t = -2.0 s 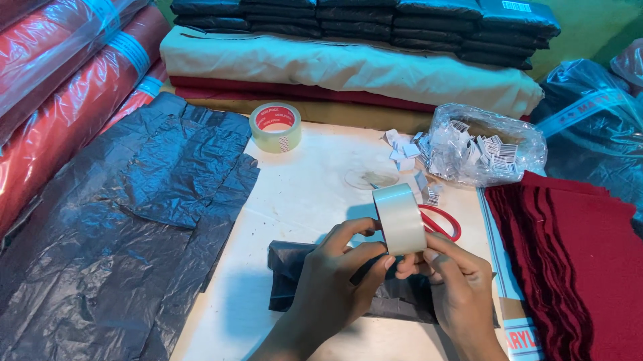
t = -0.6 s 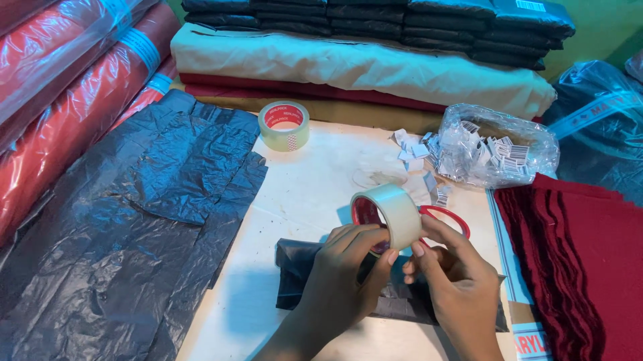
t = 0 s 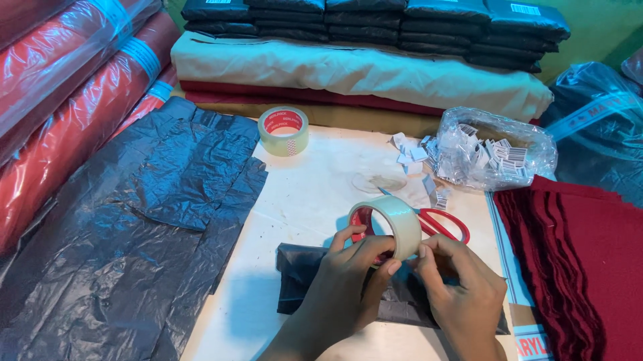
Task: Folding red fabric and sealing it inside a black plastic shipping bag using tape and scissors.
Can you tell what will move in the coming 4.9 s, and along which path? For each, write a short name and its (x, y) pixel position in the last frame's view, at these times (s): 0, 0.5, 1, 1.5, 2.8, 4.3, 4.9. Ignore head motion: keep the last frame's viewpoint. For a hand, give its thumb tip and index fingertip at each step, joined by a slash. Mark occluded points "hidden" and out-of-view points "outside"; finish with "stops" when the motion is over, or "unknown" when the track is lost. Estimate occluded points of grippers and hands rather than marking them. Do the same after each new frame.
clear tape roll with red core: (385, 228) (388, 225) (379, 224) (384, 225) (382, 228) (374, 236) (377, 239)
left hand: (394, 260)/(395, 253) (400, 261)/(398, 250) (394, 260)/(392, 242) (397, 261)/(395, 237) (387, 261)/(386, 216) (375, 246)/(371, 207) (374, 242)/(394, 215)
right hand: (425, 247)/(426, 246) (423, 268)/(423, 266) (409, 257)/(417, 232) (417, 255)/(414, 256) (418, 260)/(419, 253) (399, 214)/(400, 210) (404, 216)/(404, 214)

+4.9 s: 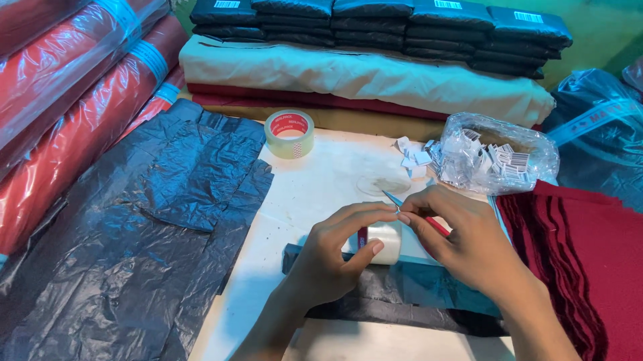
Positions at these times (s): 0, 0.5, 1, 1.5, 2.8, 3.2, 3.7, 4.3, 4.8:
clear tape roll with red core: (379, 241) (382, 240) (382, 241) (384, 243) (381, 246) (382, 239) (384, 237) (381, 216) (384, 192)
red-handled scissors: (430, 221) (430, 224) (440, 222) (478, 251) (458, 238) (474, 228) (445, 234) (440, 233) (440, 233)
left hand: (376, 243)/(395, 217) (381, 244)/(396, 213) (381, 244)/(396, 215) (381, 243)/(397, 215) (377, 247)/(395, 217) (377, 244)/(390, 206) (372, 226)/(387, 201) (365, 225)/(365, 190) (361, 232)/(370, 208)
right hand: (405, 218)/(405, 216) (440, 234)/(440, 214) (455, 241)/(447, 200) (465, 288)/(455, 215) (459, 262)/(438, 221) (477, 243)/(462, 205) (451, 250)/(449, 222) (395, 242)/(402, 236) (403, 225)/(392, 195)

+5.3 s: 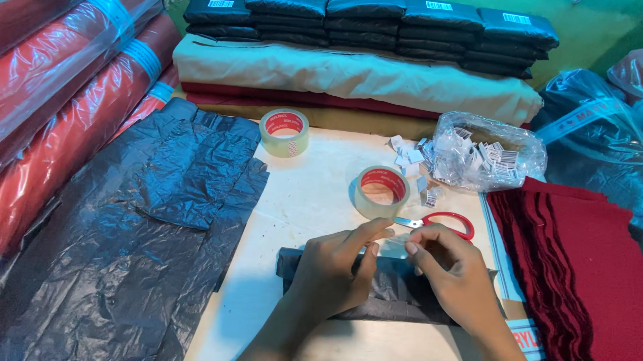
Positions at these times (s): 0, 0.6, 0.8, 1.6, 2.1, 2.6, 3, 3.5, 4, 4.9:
left hand: (374, 248)/(390, 220) (379, 290)/(383, 283) (380, 295)/(385, 284) (377, 311)/(380, 293) (369, 306)/(376, 296) (391, 330)/(377, 292) (396, 327)/(377, 288) (385, 326)/(381, 291) (374, 302)/(380, 293) (381, 303)/(380, 296)
right hand: (410, 245)/(408, 247) (403, 281)/(419, 292) (401, 289)/(413, 296) (402, 313)/(406, 307) (392, 306)/(387, 311) (390, 300)/(381, 303) (391, 298)/(384, 300) (390, 302)/(386, 300) (389, 310)/(383, 303) (401, 335)/(401, 332)

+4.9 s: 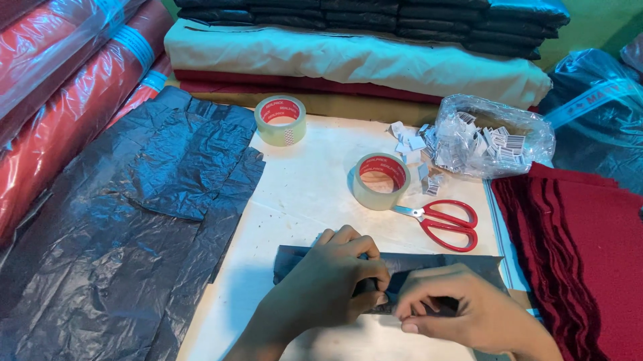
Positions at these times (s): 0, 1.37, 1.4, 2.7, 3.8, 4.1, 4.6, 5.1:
left hand: (379, 296)/(378, 288) (376, 310)/(374, 286) (377, 310)/(376, 285) (373, 274)/(373, 272) (361, 282)/(349, 233) (379, 314)/(379, 259) (357, 317)/(335, 255) (385, 315)/(360, 253)
right hand: (399, 329)/(399, 325) (386, 301)/(387, 297) (386, 301)/(389, 294) (387, 320)/(388, 295) (413, 281)/(409, 239) (378, 314)/(379, 260) (417, 320)/(442, 262) (406, 313)/(432, 256)

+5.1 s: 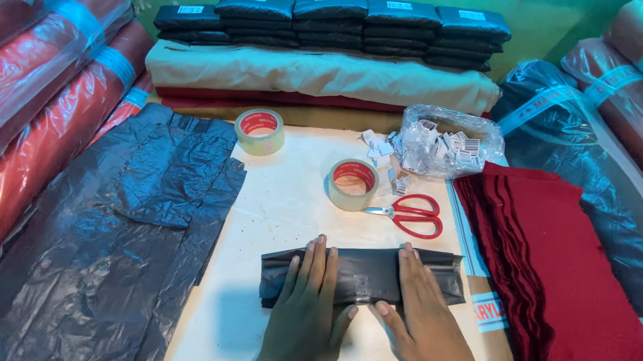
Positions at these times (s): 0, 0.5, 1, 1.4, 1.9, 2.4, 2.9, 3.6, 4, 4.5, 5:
left hand: (360, 304)/(336, 248) (359, 310)/(319, 244) (339, 305)/(291, 243) (336, 309)/(299, 248) (342, 317)/(338, 273) (369, 316)/(355, 271) (339, 308)/(305, 257) (360, 293)/(322, 242) (346, 285)/(310, 240) (350, 289)/(307, 240) (356, 293)/(307, 240)
right hand: (380, 302)/(402, 250) (394, 296)/(411, 250) (392, 295)/(412, 250) (393, 301)/(416, 252) (385, 312)/(392, 266) (380, 317)/(378, 274) (380, 315)/(377, 274) (378, 318)/(376, 274) (379, 319)/(376, 274) (369, 313)/(391, 257) (372, 307)/(403, 252)

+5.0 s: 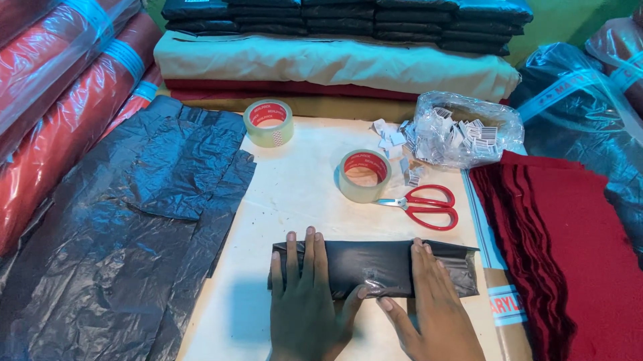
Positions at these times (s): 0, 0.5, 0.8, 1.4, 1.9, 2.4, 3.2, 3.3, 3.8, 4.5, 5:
black plastic-wrapped package: (373, 269) (373, 269) (373, 269) (373, 269) (373, 269) (369, 270) (387, 264) (378, 259) (347, 268) (348, 271) (350, 276)
left hand: (368, 286)/(318, 233) (375, 293)/(319, 236) (373, 289)/(317, 233) (370, 303)/(340, 247) (385, 292)/(352, 243) (415, 257)/(408, 248) (394, 218)/(390, 206) (374, 215)/(370, 207) (333, 231)/(332, 229) (325, 222)/(320, 242) (327, 220)/(317, 240)
right hand: (385, 301)/(416, 245) (383, 302)/(415, 246) (390, 302)/(420, 246) (393, 306)/(416, 252) (404, 308)/(429, 254) (430, 312)/(431, 310) (420, 235)/(405, 237) (396, 219)/(388, 225) (353, 234)/(346, 225) (356, 225)/(347, 228) (365, 216)/(357, 217)

